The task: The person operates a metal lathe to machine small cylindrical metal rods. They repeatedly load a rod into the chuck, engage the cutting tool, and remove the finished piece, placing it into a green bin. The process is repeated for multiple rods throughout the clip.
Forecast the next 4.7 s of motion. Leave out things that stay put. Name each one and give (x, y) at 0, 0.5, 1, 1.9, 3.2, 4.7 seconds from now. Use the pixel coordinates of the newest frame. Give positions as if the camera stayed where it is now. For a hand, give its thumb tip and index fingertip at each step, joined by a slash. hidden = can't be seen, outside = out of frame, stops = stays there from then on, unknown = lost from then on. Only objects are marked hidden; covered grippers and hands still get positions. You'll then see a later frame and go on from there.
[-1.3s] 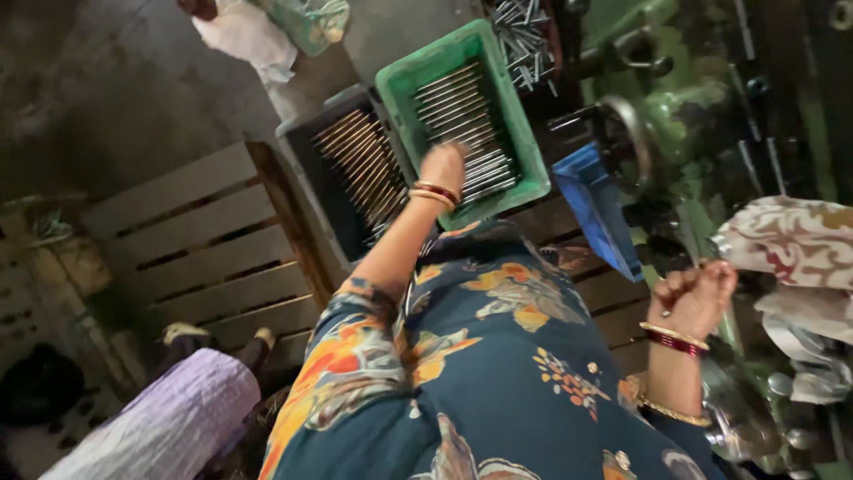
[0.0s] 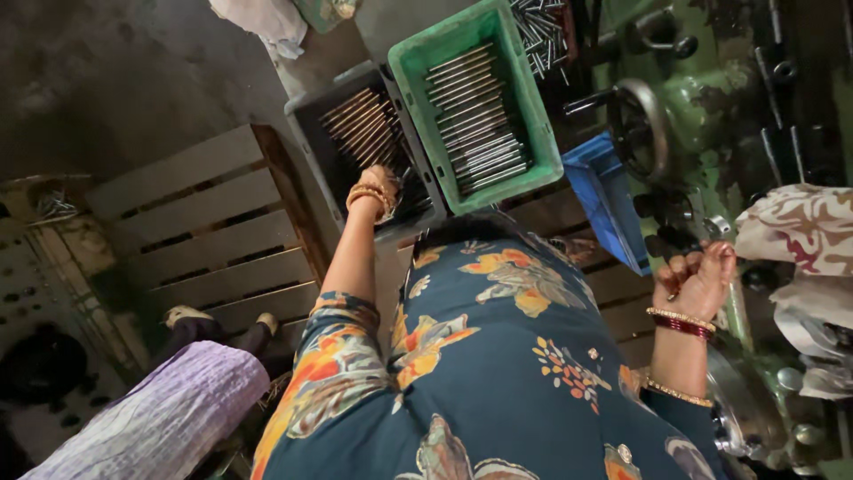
slim steel rod: hidden hidden (491, 101) (730, 205) outside outside
small metal clamp ring: (718, 225) (700, 217) (671, 188) hidden outside outside
left hand: (390, 202)/(392, 189) (410, 203)/(411, 187) (471, 135)/(485, 125) (752, 250)/(765, 237) outside outside
right hand: (722, 244)/(712, 249) (710, 233)/(701, 239) (677, 208)/(657, 214) (736, 215)/(708, 222) outside outside

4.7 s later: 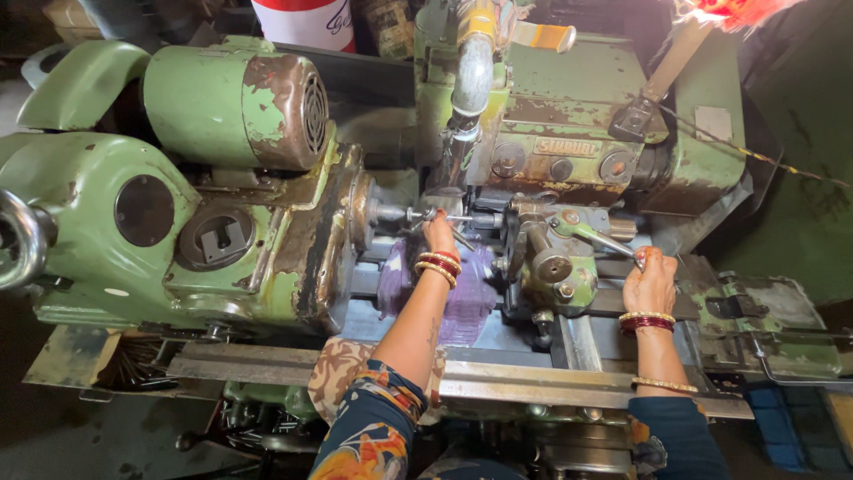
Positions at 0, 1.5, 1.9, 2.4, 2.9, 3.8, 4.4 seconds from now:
slim steel rod: (450, 217) (449, 218) (449, 219) (450, 220) (450, 219) (428, 218) (445, 218)
left hand: (440, 205)/(440, 209) (439, 205)/(439, 209) (439, 205)/(441, 212) (439, 205)/(441, 210) (440, 204)/(443, 210) (427, 204)/(431, 212) (418, 203)/(428, 209)

